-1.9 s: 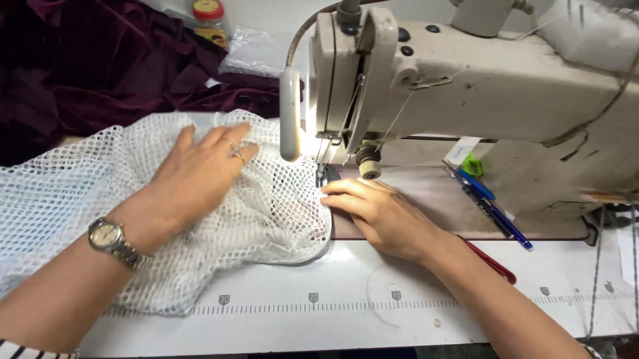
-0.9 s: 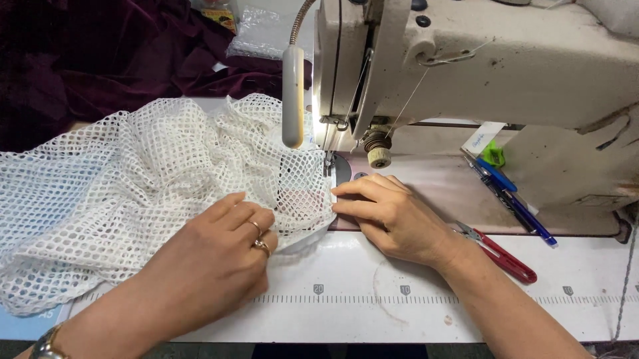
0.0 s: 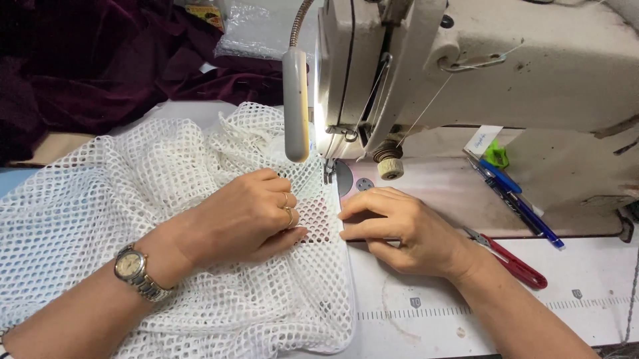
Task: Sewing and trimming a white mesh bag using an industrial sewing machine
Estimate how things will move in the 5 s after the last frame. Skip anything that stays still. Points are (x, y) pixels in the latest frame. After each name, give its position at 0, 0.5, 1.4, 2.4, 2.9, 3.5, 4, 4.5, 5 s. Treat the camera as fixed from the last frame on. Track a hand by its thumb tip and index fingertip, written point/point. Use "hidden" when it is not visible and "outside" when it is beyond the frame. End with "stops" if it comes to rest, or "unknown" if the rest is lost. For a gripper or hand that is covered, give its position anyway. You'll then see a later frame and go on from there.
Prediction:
white mesh bag: (180, 231) (188, 222) (192, 219) (185, 217) (193, 214) (190, 214) (190, 211) (193, 208) (192, 203)
left hand: (306, 231)/(269, 237) (312, 250)/(307, 247) (300, 237)/(330, 211) (299, 225)/(325, 201) (308, 220)/(330, 205) (307, 217)/(331, 199) (309, 216)/(326, 202) (309, 223)/(329, 219) (304, 207)/(326, 201)
right hand: (368, 236)/(342, 238) (366, 226)/(339, 226) (363, 230)/(341, 234) (357, 225)/(340, 231) (357, 226)/(339, 230) (354, 217)/(335, 221) (356, 228)/(337, 233) (358, 229)/(337, 234) (357, 213)/(337, 219)

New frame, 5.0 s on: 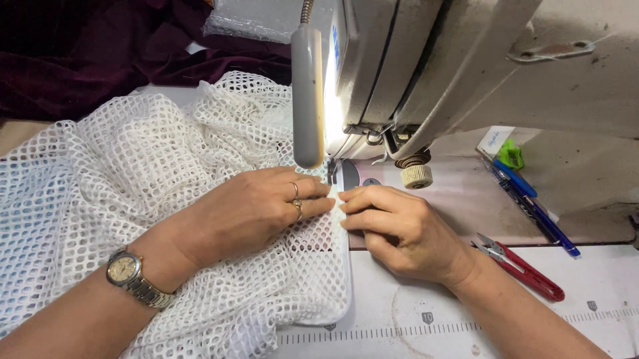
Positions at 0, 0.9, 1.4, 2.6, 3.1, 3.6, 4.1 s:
white mesh bag: (178, 209) (174, 213) (175, 210) (171, 209) (172, 208) (173, 206) (142, 226)
left hand: (308, 213)/(333, 207) (306, 252)/(346, 232) (307, 247)/(336, 232) (307, 249)/(338, 238) (310, 249)/(346, 232) (308, 225)/(339, 203) (299, 235)/(318, 213)
right hand: (370, 223)/(346, 229) (372, 242)/(351, 248) (372, 240)/(348, 245) (372, 241)/(350, 248) (371, 241)/(349, 248) (370, 218)/(344, 222) (372, 241)/(344, 242)

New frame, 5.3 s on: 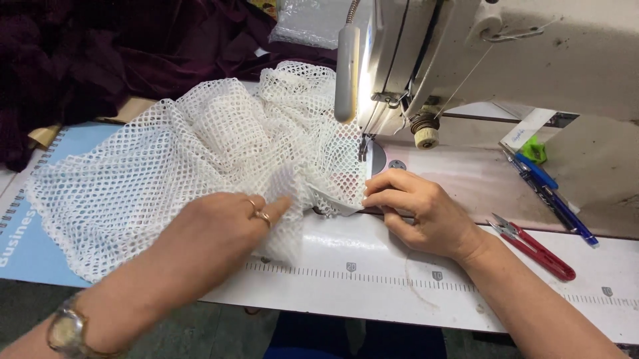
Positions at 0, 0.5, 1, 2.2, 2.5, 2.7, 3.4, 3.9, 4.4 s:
white mesh bag: (200, 172) (226, 171) (207, 167) (220, 188) (221, 192) (221, 188) (230, 181) (236, 176) (237, 166)
left hand: (247, 225)/(287, 194) (189, 100)/(214, 89) (307, 189)/(309, 196) (342, 223)/(336, 238) (354, 232)/(345, 223) (335, 206)/(336, 218) (352, 272)/(334, 230) (366, 254)/(344, 217) (368, 239)/(376, 184)
right hand: (391, 209)/(365, 208) (391, 208)/(366, 208) (392, 209)/(367, 208) (369, 240)/(367, 224) (372, 235)/(370, 229) (370, 241)/(370, 232) (399, 230)/(375, 220) (399, 221)/(375, 214) (395, 202)/(375, 199)

